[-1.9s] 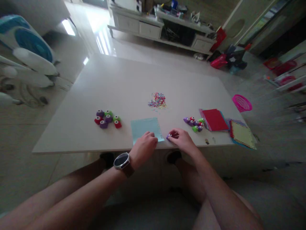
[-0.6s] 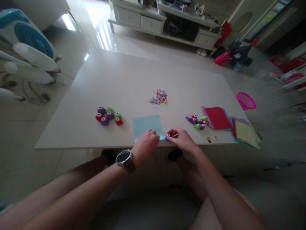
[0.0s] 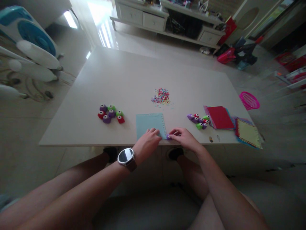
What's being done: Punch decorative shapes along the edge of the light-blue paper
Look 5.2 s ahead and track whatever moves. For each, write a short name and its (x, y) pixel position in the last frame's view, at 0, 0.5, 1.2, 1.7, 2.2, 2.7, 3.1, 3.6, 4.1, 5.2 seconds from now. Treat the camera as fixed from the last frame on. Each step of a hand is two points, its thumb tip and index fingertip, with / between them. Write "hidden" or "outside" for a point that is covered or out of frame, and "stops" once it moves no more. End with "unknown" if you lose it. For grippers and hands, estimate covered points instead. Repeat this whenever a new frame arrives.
purple craft punch: (169, 137) (167, 136) (166, 136) (168, 136) (178, 131) (177, 133) (179, 132) (169, 131) (134, 125) hidden
left hand: (159, 142)/(160, 144) (159, 142)/(161, 144) (156, 143)/(168, 138) (156, 142)/(167, 136) (155, 142)/(162, 139) (156, 142)/(162, 141) (156, 143)/(161, 141) (164, 136)/(163, 130) (135, 127)/(137, 126) (130, 123)/(135, 122)
right hand: (168, 136)/(169, 136) (166, 136)/(166, 136) (165, 136)/(167, 136) (167, 135)/(168, 135) (176, 132)/(175, 132) (176, 136)/(170, 130) (178, 133)/(175, 126) (169, 134)/(168, 127) (153, 149)/(150, 145) (152, 151)/(151, 148)

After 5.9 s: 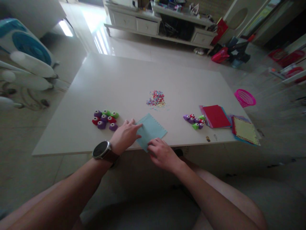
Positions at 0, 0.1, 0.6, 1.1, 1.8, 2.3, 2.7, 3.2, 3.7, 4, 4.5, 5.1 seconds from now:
light-blue paper sheet: (149, 131) (149, 131) (149, 131) (149, 131) (148, 131) (147, 131) (149, 143) (149, 148) (149, 150) stops
purple craft punch: (192, 120) (192, 120) (192, 120) (192, 120) (192, 120) (186, 125) (181, 128) (174, 132) (167, 134) (164, 135) stops
left hand: (140, 136)/(142, 126) (140, 136)/(142, 126) (140, 136)/(142, 126) (138, 136)/(139, 129) (139, 137)/(141, 129) (149, 142)/(153, 132) (151, 139)/(154, 137) (146, 138)/(148, 130) (147, 143)/(151, 134) (148, 143)/(152, 134) (149, 144)/(153, 134) (147, 144)/(157, 139)
right hand: (150, 154)/(148, 153) (151, 154)/(148, 154) (151, 154)/(148, 153) (157, 146)/(155, 145) (185, 130)/(189, 120) (185, 130)/(183, 123) (179, 131)/(178, 127) (173, 134)/(172, 132) (167, 136)/(166, 135) (165, 137)/(165, 135) stops

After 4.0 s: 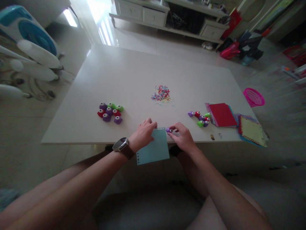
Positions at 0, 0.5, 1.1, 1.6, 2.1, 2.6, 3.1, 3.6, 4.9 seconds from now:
purple craft punch: (169, 130) (168, 131) (167, 132) (166, 132) (167, 132) (166, 133) (173, 127) (178, 128) (165, 131)
left hand: (152, 138)/(156, 129) (152, 139)/(156, 129) (151, 138)/(161, 135) (152, 138)/(162, 134) (152, 138)/(166, 132) (152, 137)/(167, 132) (152, 138)/(163, 133) (152, 138)/(162, 136) (171, 136)/(164, 129)
right hand: (169, 133)/(169, 131) (168, 133)/(168, 132) (167, 131)/(167, 132) (165, 131)/(165, 131) (164, 132)/(166, 131) (164, 132)/(166, 131) (171, 129)/(171, 126) (175, 130)/(173, 125) (165, 135)/(164, 128)

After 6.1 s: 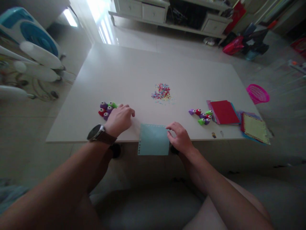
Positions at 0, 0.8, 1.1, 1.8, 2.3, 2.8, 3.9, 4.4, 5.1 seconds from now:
green craft punch: (202, 121) (202, 121) (202, 121) (185, 121) (177, 126) (172, 127) (168, 129) (166, 130) (165, 131)
left hand: (127, 118)/(134, 118) (150, 134)/(147, 132) (148, 131)/(145, 130) (150, 131)/(152, 122) (149, 132)/(150, 126) (148, 132)/(151, 127) (149, 132)/(152, 125) (153, 133)/(156, 131) (154, 137)/(157, 133)
right hand: (169, 132)/(166, 131) (167, 134)/(165, 135) (182, 125)/(183, 119) (186, 126)/(185, 120) (177, 129)/(177, 126) (172, 130)/(173, 128) (168, 132)/(169, 130) (167, 130)/(168, 130) (166, 130)/(166, 130)

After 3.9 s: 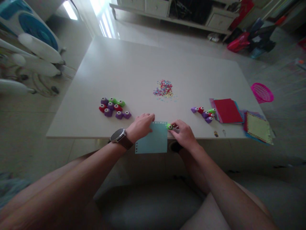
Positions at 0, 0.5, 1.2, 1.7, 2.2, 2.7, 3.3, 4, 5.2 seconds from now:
green craft punch: (169, 127) (168, 128) (167, 129) (167, 128) (168, 129) (168, 129) (175, 122) (178, 125) (151, 123)
left hand: (150, 129)/(153, 122) (155, 130)/(157, 128) (155, 134)/(158, 130) (156, 134)/(165, 126) (156, 134)/(169, 127) (156, 133)/(168, 127) (156, 134)/(163, 129) (156, 134)/(163, 130) (151, 127)/(152, 124)
right hand: (170, 130)/(171, 128) (168, 127)/(170, 128) (168, 127)/(167, 128) (167, 127)/(166, 127) (167, 127)/(167, 128) (167, 127)/(168, 129) (175, 124)/(175, 122) (176, 129)/(171, 121) (162, 134)/(163, 130)

